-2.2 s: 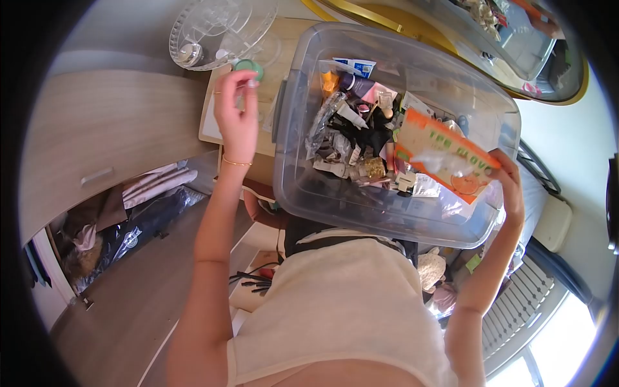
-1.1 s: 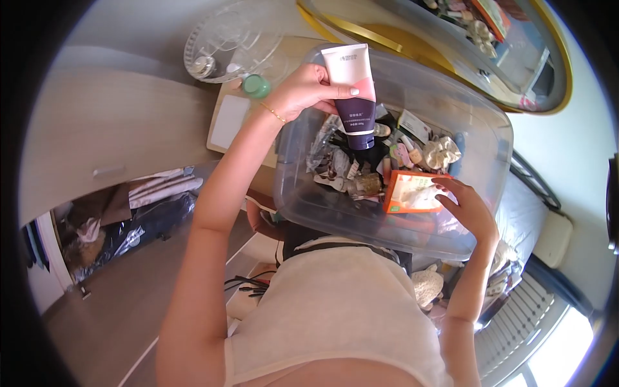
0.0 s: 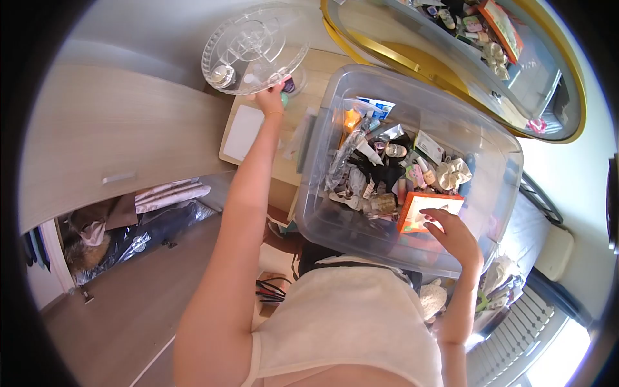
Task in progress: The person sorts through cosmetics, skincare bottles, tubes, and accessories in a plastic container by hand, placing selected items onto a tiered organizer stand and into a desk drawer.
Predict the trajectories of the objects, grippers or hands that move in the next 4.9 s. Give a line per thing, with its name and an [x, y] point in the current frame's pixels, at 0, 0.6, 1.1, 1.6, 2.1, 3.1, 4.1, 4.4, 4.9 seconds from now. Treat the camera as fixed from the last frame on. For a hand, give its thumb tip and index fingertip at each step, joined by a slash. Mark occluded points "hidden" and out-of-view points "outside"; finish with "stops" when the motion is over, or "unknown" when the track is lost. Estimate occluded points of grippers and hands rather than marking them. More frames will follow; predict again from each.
clear bottle with round beige cap: [395, 150] [395, 150] [396, 151] [398, 165] [372, 166] [273, 108] [267, 104] stops
small pink glass bottle: [380, 146] [380, 146] [380, 146] [380, 146] [380, 146] [380, 146] [380, 146] [390, 150] [365, 183]
left hand: [281, 82]/[276, 80] [265, 75]/[259, 74] [278, 119]/[265, 106] [334, 144]/[337, 121] [375, 187]/[375, 141] [280, 110]/[274, 101] [277, 111]/[283, 101] [284, 123]/[289, 107] [374, 193]/[368, 165]
right hand: [429, 224]/[425, 212] [432, 226]/[431, 214] [400, 157]/[397, 142] [388, 174]/[392, 153] [416, 142]/[388, 154] [389, 194]/[384, 204] [383, 152]/[379, 144] [389, 155]/[391, 145] [380, 163]/[369, 173]

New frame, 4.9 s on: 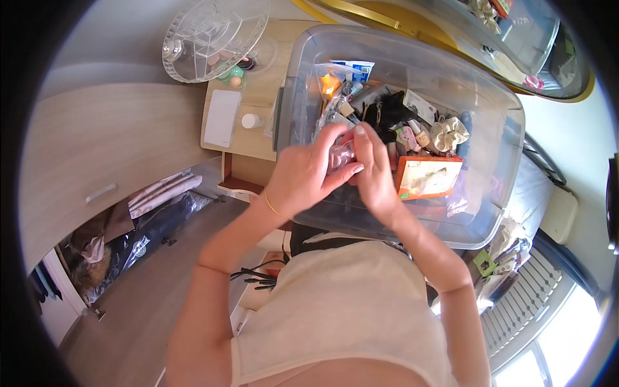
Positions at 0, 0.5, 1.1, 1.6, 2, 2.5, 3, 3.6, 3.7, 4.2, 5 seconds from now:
small pink glass bottle: [341, 155] [256, 120] [242, 77] [246, 81] stops
small white tube: [346, 119] [346, 119] [346, 119] [346, 119] [342, 122] [368, 117] [380, 126] [360, 157] [355, 158] [208, 8] [215, 35]
small blue tube with white nozzle: hidden [354, 119] [354, 119] [354, 119] [354, 122] [355, 128] [349, 136] [246, 74] [232, 67] [178, 46] [205, 42]
left hand: [356, 164]/[346, 134] [259, 122]/[251, 114] [252, 82]/[248, 78] [253, 85]/[251, 75] [258, 103]/[257, 87] [318, 123]/[325, 104] [338, 123]/[339, 107] [339, 161]/[346, 139] [334, 162]/[338, 139] [189, 45]/[185, 35] [194, 64]/[178, 56]
right hand: [359, 129]/[349, 142] [320, 164]/[331, 169] [373, 169]/[375, 169] [388, 132]/[383, 126] [345, 132]/[352, 122] [387, 129]/[359, 130] [402, 136]/[375, 131] [358, 166]/[355, 153] [353, 166]/[351, 149] [207, 20]/[205, 8] [252, 34]/[240, 21]

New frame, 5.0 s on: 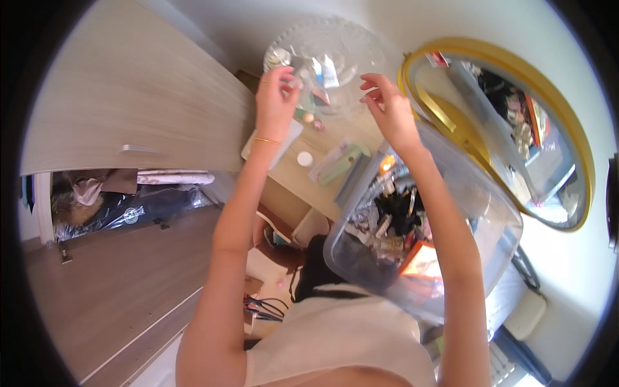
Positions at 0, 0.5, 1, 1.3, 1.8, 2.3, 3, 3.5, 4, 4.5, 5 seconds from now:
orange TPE glove box: [423, 262] [430, 261] [469, 238] stops
pink makeup tube with cream cap: [410, 236] [410, 236] [410, 236] [410, 236] [412, 232] [432, 258] [394, 210] [282, 83] [286, 79] [280, 55] [302, 45]
left hand: [301, 87]/[292, 70] [303, 144]/[308, 160] [387, 181]/[387, 183] [390, 193]/[395, 189] [388, 204]/[393, 199] [417, 241]/[431, 228] [401, 224]/[405, 214] [290, 89]/[283, 79] [290, 87]/[284, 72] [288, 61]/[277, 45] [303, 51]/[305, 36]
right hand: [368, 99]/[366, 81] [433, 252]/[435, 239] [469, 233]/[472, 225] [471, 222]/[478, 208] [410, 240]/[414, 225] [438, 265]/[425, 245] [421, 247]/[427, 231] [420, 245]/[419, 235] [412, 245]/[410, 237] [410, 249]/[406, 240] [412, 250]/[408, 242]

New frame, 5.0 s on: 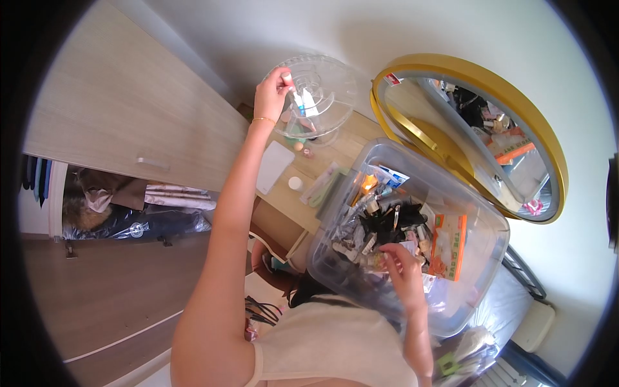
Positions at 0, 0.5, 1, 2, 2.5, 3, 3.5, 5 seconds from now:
small white tube: [309, 103] [309, 103] [309, 103] [291, 72] [292, 64] [288, 70] [294, 72] [294, 72]
small blue tube with white nozzle: [300, 104] [300, 104] [300, 104] [284, 80] [283, 68] [281, 74] [286, 81] [286, 81]
pink makeup tube with cream cap: [288, 81] [289, 85] [318, 85] [324, 90] stops
left hand: [288, 86]/[289, 73] [288, 88]/[289, 79] [314, 84]/[315, 74] [288, 71]/[283, 63] [291, 64]/[288, 56] [286, 67]/[282, 60] [287, 71]/[272, 55] [403, 258]/[405, 257]
right hand: [389, 257]/[385, 250] [388, 258]/[384, 251] [385, 257]/[381, 251] [386, 258]/[382, 252] [386, 260]/[382, 253] [381, 258]/[379, 253] [439, 253]/[436, 247] [415, 263]/[418, 259]

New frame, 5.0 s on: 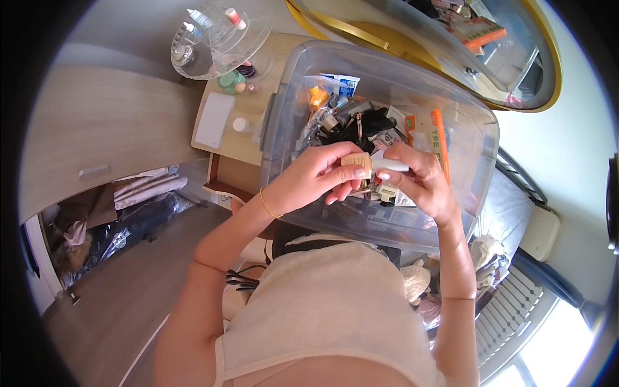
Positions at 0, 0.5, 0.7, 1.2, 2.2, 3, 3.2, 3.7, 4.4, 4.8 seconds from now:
orange TPE glove box: [427, 138] [427, 138] [427, 138] [427, 138] [427, 138] [427, 138] [427, 138] [427, 138] [463, 142] [327, 135]
beige foundation bottle with white cap: [368, 164] [353, 168] [252, 84] [185, 45] [190, 40] stops
black fabric hair bow: [365, 127] [365, 127] [365, 127] [365, 127] [360, 132] [334, 188] [205, 157] [236, 178] [237, 183] [237, 183]
left hand: [363, 167]/[367, 166] [349, 177]/[354, 155] [255, 83]/[268, 82] [188, 44]/[178, 47] [231, 63]/[226, 51] [324, 193]/[336, 159] [184, 143]/[192, 132] [224, 183]/[225, 179] [230, 133]/[228, 119] [347, 190]/[342, 155]
right hand: [382, 171]/[385, 166] [354, 178]/[354, 161] [363, 160]/[362, 145] [357, 179]/[354, 174] [364, 142]/[357, 136] [334, 192]/[333, 174] [357, 187]/[347, 175] [443, 162]/[454, 152] [492, 167]/[491, 152] [400, 182]/[407, 157]

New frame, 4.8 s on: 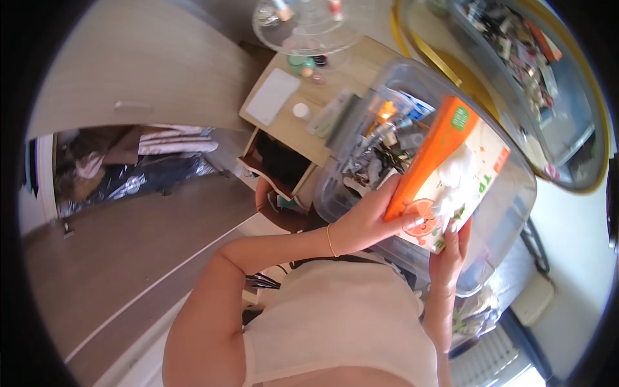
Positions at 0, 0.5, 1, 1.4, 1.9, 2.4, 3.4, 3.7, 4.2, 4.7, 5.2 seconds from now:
orange TPE glove box: [448, 174] [252, 154] [298, 160] [314, 145] [339, 160] stops
small pink and green packet: hidden hidden hidden hidden [425, 180] [421, 186] [447, 229] [447, 229] [447, 229] hidden hidden
clear packet of hair clips: [446, 176] [446, 176] [446, 176] [446, 176] [446, 176] [446, 176] [443, 176] [457, 180] [499, 177] [314, 80] [323, 120]
lilac flat packet: [444, 196] [444, 196] [444, 196] [444, 196] [444, 196] [444, 196] [444, 196] [444, 196] [444, 196] [444, 196] [429, 187]
left hand: [416, 217]/[416, 182] [237, 166]/[245, 164] [288, 154]/[289, 150] [292, 131]/[289, 123] [276, 134]/[275, 139] [290, 120]/[295, 130] [348, 153]/[353, 154] [334, 149]/[341, 149] [349, 148]/[359, 148] [283, 121]/[287, 109] [322, 122]/[325, 112]
right hand: [454, 222]/[461, 200] [424, 182]/[418, 168] [432, 194]/[424, 183] [448, 206]/[443, 194] [456, 193]/[456, 185] [421, 196]/[423, 175] [445, 199]/[445, 195] [456, 190]/[458, 184] [489, 189]/[486, 175] [413, 203]/[423, 188] [423, 187]/[425, 181]

